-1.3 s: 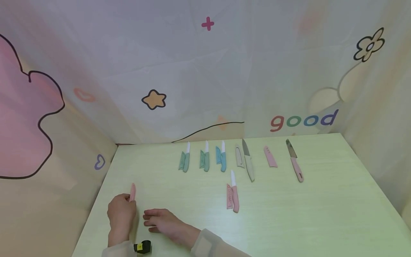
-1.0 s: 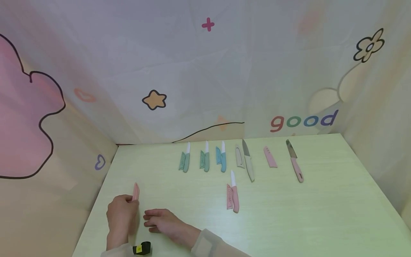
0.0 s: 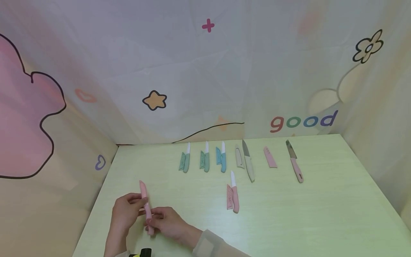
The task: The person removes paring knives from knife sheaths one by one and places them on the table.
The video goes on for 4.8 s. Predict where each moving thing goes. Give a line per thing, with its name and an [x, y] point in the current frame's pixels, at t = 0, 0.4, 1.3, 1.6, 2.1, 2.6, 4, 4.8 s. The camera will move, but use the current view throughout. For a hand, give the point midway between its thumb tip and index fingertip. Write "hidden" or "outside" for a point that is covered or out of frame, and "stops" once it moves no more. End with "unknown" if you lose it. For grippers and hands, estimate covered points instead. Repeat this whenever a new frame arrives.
pink paring knife with white blade: [148, 212] [152, 211] [164, 211] [176, 210] [193, 207] [211, 208] [233, 210] [233, 211]
pink knife sheath: [145, 193] [148, 192] [161, 192] [173, 191] [190, 188] [209, 188] [231, 190] [229, 189]
left hand: [151, 193] [153, 190] [164, 186] [176, 185] [192, 183] [210, 184] [230, 186] [229, 185]
right hand: [151, 212] [154, 214] [166, 214] [176, 213] [191, 209] [207, 209] [229, 211] [229, 211]

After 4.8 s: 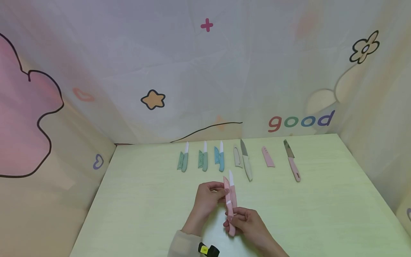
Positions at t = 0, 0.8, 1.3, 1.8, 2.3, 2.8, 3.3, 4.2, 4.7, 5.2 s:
pink paring knife with white blade: [231, 210] [229, 210] [229, 212] [228, 216] [228, 220] [228, 222] [228, 221] [232, 212] [231, 208] [232, 205]
pink knife sheath: [227, 188] [225, 186] [223, 185] [221, 184] [219, 184] [217, 183] [214, 183] [220, 197] [222, 204] [224, 209]
left hand: [227, 184] [226, 182] [223, 181] [221, 180] [220, 180] [218, 179] [215, 179] [221, 191] [223, 198] [225, 202]
right hand: [227, 210] [227, 211] [226, 213] [226, 219] [225, 222] [226, 224] [226, 224] [229, 215] [229, 212] [231, 208]

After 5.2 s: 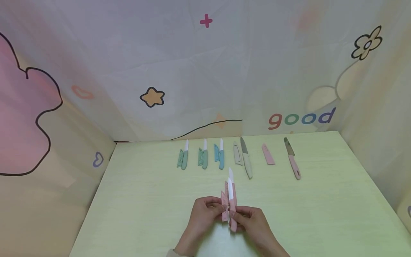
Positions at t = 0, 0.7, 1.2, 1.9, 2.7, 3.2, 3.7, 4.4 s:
pink paring knife with white blade: [232, 203] [232, 201] [232, 200] [228, 200] [212, 195] [208, 192] stops
pink knife sheath: [224, 206] [227, 210] [226, 210] [223, 210] [203, 203] [201, 197] stops
left hand: [225, 200] [227, 203] [227, 203] [223, 202] [204, 195] [202, 190] stops
right hand: [230, 206] [230, 202] [229, 201] [225, 201] [212, 195] [208, 191] stops

